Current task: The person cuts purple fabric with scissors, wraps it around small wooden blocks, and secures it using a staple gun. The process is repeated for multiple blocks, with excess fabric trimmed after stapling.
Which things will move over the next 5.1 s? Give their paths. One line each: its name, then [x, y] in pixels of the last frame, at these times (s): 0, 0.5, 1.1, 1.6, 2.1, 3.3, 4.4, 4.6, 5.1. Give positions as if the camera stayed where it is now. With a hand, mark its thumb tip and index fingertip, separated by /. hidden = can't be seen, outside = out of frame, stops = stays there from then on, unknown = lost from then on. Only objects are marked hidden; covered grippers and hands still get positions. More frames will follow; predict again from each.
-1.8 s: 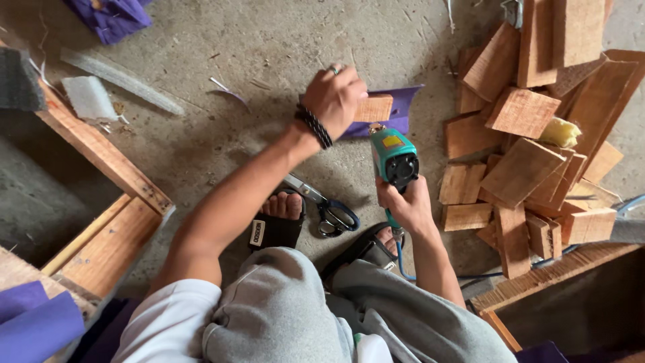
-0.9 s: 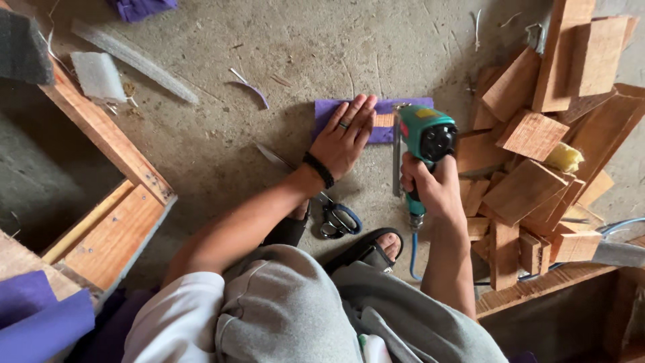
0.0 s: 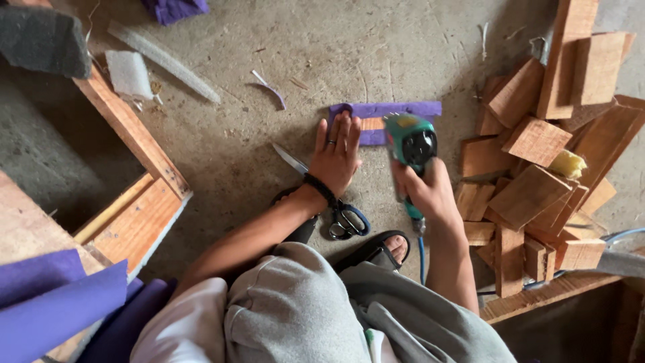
teal pneumatic staple gun: [411, 147] [392, 204] [393, 210] [393, 210] [393, 210] [417, 168] [407, 189] [379, 208] [365, 207]
wooden block wrapped in purple fabric: [377, 123] [404, 122] [412, 150] [415, 154] [402, 156] [378, 135] [368, 145] [359, 127] [420, 157]
left hand: [359, 162]/[353, 122] [401, 145]/[408, 93] [408, 143]/[424, 123] [401, 160]/[416, 153] [421, 170]/[431, 142] [387, 133]/[399, 106] [358, 142]/[365, 113] [334, 135]/[340, 108] [401, 163]/[418, 133]
right hand: [398, 170]/[397, 175] [389, 216]/[404, 196] [426, 157]/[420, 144] [419, 163]/[419, 154] [402, 166]/[420, 166] [399, 191]/[402, 189] [391, 217]/[408, 193] [362, 239]/[393, 205] [434, 177]/[418, 170]

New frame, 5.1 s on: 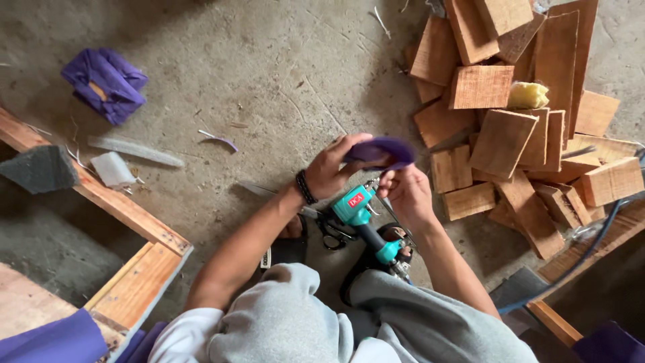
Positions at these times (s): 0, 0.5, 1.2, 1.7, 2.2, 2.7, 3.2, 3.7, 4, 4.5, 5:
teal pneumatic staple gun: [363, 218] [363, 218] [363, 218] [363, 218] [363, 218] [364, 212] [410, 201] [405, 192] [403, 187] [402, 174] [394, 170]
wooden block wrapped in purple fabric: [379, 154] [372, 154] [373, 149] [376, 145] [362, 147] [366, 149] [369, 150] [364, 149] [363, 149] [354, 141] [351, 140]
left hand: [365, 166]/[366, 134] [357, 154]/[371, 124] [367, 141]/[383, 135] [367, 161]/[370, 151] [375, 154]/[380, 127] [371, 149]/[375, 125] [373, 155]/[377, 127] [373, 153]/[375, 127] [372, 151]/[374, 125] [323, 139]/[326, 119] [335, 145]/[324, 126]
right hand: [407, 165]/[391, 165] [389, 159]/[382, 146] [391, 152]/[386, 142] [386, 149]/[387, 131] [379, 150]/[395, 123] [366, 246]/[385, 214] [397, 223]/[402, 218] [391, 211]/[395, 207] [391, 207]/[395, 205] [390, 198]/[394, 202] [381, 192]/[387, 195]

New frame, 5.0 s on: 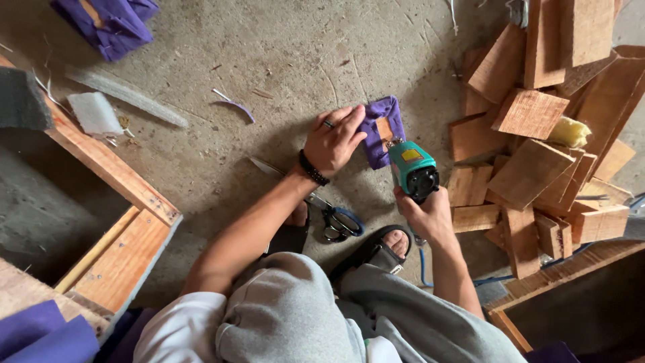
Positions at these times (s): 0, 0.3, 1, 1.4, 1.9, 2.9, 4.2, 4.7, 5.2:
teal pneumatic staple gun: [414, 171] [422, 147] [412, 139] [400, 143] [421, 150] [414, 147] [405, 185] [415, 198] [415, 198]
wooden block wrapped in purple fabric: [383, 131] [380, 132] [379, 129] [380, 123] [385, 129] [383, 132] outside outside outside
left hand: [364, 132]/[361, 110] [365, 132]/[353, 101] [368, 130]/[355, 96] [370, 135]/[359, 98] [369, 119]/[368, 112] [353, 133]/[358, 107] [142, 39]/outside [113, 282]/[94, 264] unknown
right hand: [399, 193]/[403, 196] [406, 169]/[411, 159] [402, 162]/[406, 165] [394, 168]/[399, 172] [409, 172]/[412, 164] [405, 172]/[408, 166] [391, 211]/[413, 180] [397, 174]/[407, 156] [398, 148]/[403, 125]

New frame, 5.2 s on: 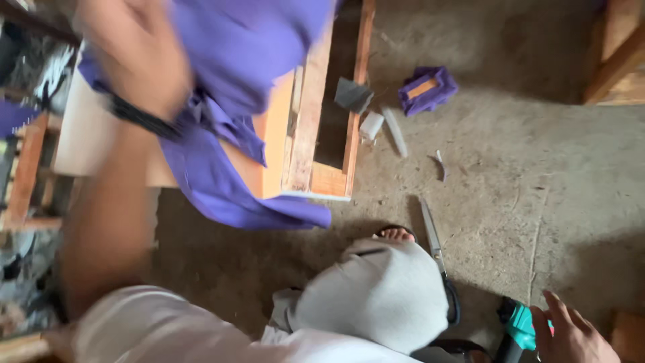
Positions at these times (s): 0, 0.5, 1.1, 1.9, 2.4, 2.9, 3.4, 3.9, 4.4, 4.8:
purple fabric sheet: [247, 45] [481, 120] outside [554, 247] [548, 239] [552, 240] [529, 233] [527, 246] [515, 238] [524, 228]
right hand: [537, 313]/[553, 297] [588, 302]/[606, 275] outside [557, 266]/[580, 269] [577, 265]/[589, 265] [603, 271]/[612, 270] [587, 280]/[589, 281] [584, 303]/[593, 301] [573, 310]/[578, 310] [595, 257]/[608, 261]

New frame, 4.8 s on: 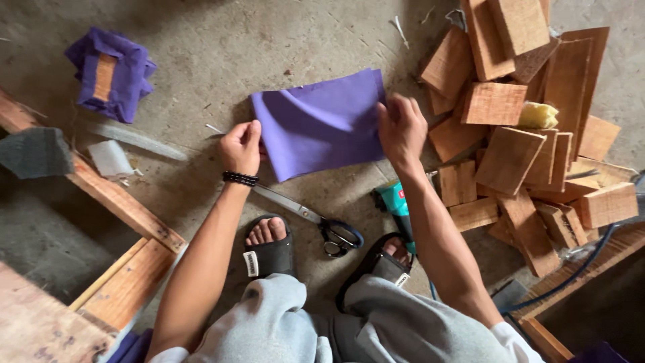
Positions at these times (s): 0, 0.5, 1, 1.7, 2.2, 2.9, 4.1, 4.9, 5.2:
black-handled scissors: [312, 217] [312, 217] [312, 217] [312, 217] [312, 217] [309, 219] [288, 220] [282, 192] [281, 181]
purple fabric sheet: [321, 123] [319, 127] [320, 127] [321, 124] [314, 132] [313, 129] [306, 133] [306, 133] [314, 127]
left hand: [255, 122]/[258, 129] [253, 107]/[249, 116] [255, 109]/[251, 116] [257, 129]/[252, 123] [254, 136]/[240, 123] [258, 151]/[256, 158] [266, 178]/[269, 185] [269, 181]/[270, 192] [267, 193]/[265, 201]
right hand: [381, 105]/[390, 100] [378, 79]/[382, 78] [376, 74]/[376, 72] [298, 177]/[293, 141] [334, 193]/[345, 152] [334, 256]/[337, 240] [292, 245]/[299, 258] [281, 213]/[291, 231] [280, 204]/[292, 221]

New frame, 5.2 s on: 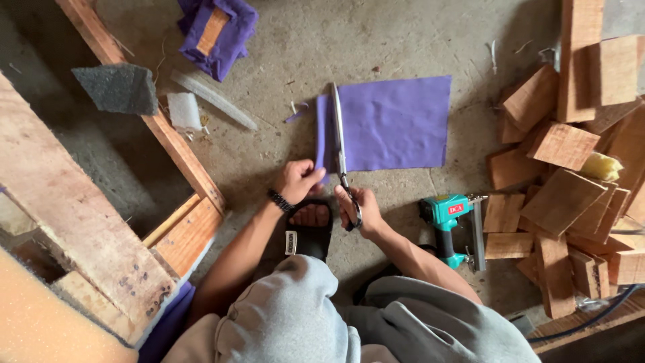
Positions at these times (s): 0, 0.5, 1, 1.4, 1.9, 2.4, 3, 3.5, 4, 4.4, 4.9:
teal pneumatic staple gun: [447, 222] [447, 222] [447, 222] [447, 222] [447, 222] [447, 222] [447, 222] [456, 217] [451, 128] [436, 124] [475, 174]
black-handled scissors: [342, 166] [356, 206] [365, 220] stops
purple fabric sheet: [391, 124] [391, 124] [410, 119] [399, 129] [419, 120] [409, 101] [390, 109] [382, 114] [387, 109] [387, 106] [393, 113]
small bare wooden block: [562, 202] [562, 202] [562, 202] [562, 202] [567, 195] [434, 148] [387, 125] stops
left hand: [323, 174]/[317, 182] [325, 70]/[316, 38] [378, 95]/[380, 76] [368, 96]/[366, 89] [377, 94]/[378, 91] [369, 81]/[367, 78] [363, 90]/[357, 77] [354, 132]/[360, 120] [373, 153]/[369, 123] [380, 161]/[374, 129] [368, 161]/[369, 155]
right hand: [337, 188]/[343, 207] [366, 246]/[378, 234] [503, 189]/[524, 171] [584, 214]/[639, 216] [577, 222]/[601, 222] [463, 145]/[469, 127] [457, 155]/[475, 138] [439, 233]/[471, 214] [468, 133]/[440, 154] [445, 123]/[424, 145] [489, 180]/[457, 201]

